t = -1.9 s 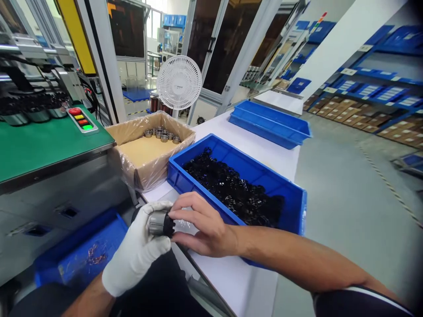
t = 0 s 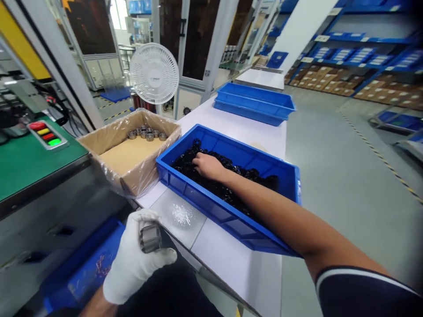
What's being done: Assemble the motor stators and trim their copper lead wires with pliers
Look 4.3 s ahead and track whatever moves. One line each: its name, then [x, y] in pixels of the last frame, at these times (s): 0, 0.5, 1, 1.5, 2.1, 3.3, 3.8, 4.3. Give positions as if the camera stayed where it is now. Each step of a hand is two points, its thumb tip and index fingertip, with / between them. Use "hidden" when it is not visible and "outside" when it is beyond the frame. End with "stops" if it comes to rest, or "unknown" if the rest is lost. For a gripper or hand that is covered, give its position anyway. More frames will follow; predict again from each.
steel stator core: [151, 238] [155, 235] [148, 238] [151, 237] [149, 236] outside stops
black plastic stator end cap: [151, 249] [146, 237] [139, 239] [143, 237] hidden hidden hidden hidden
black plastic stator end cap: hidden [161, 239] [159, 238] [161, 238] [160, 238] outside stops
left hand: [172, 249]/[154, 218] [177, 253]/[159, 210] [172, 248]/[152, 211] [174, 246]/[152, 210] [171, 239]/[155, 207] [68, 140]/[47, 121] [164, 125]/[157, 132] [155, 129]/[152, 126]
right hand: [196, 166]/[195, 167] [168, 235]/[161, 238] [168, 250]/[159, 234] [170, 248]/[159, 235] [168, 245]/[157, 234] [198, 184]/[198, 186] [200, 179]/[190, 176] [192, 168]/[186, 161]

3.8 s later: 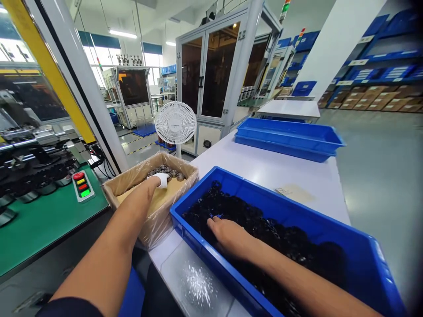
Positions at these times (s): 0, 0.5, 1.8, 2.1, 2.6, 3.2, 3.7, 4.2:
steel stator core: hidden [165, 175] outside [159, 316] [160, 307] [191, 275] [152, 316] outside
black plastic stator end cap: hidden hidden outside outside [170, 314] [156, 316] outside outside
black plastic stator end cap: hidden hidden hidden hidden hidden hidden [180, 288] outside
left hand: [182, 171]/[176, 176] [171, 184]/[170, 178] outside/[174, 270] outside/[175, 266] outside/[173, 266] [205, 287]/[197, 260] outside/[166, 283] outside/[163, 277]
right hand: [223, 236]/[211, 228] [211, 223]/[205, 213] outside outside outside/[167, 311] [208, 216]/[204, 209] [181, 298]/[181, 285] outside

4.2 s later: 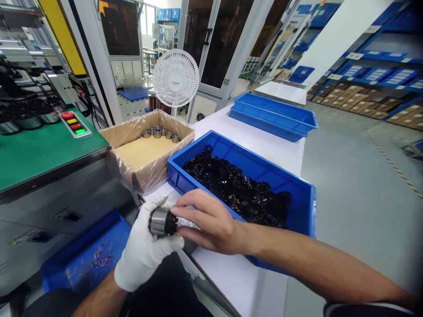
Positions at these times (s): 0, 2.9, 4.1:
right hand: [180, 234]/[172, 215] [212, 170]/[204, 169] [184, 234]/[180, 212]

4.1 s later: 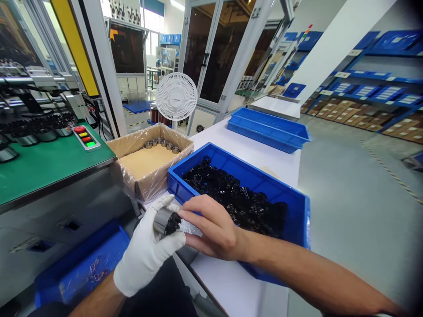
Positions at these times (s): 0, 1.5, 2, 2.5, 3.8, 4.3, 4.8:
steel stator core: [163, 221] [169, 208] [151, 222] [120, 245] [142, 232] hidden hidden
black plastic stator end cap: [173, 225] hidden hidden [118, 260] hidden hidden hidden
black plastic stator end cap: hidden hidden hidden [156, 215] [153, 234] hidden hidden
left hand: [182, 231]/[169, 199] [184, 211]/[184, 202] unknown
right hand: [183, 237]/[179, 217] [196, 167]/[197, 165] unknown

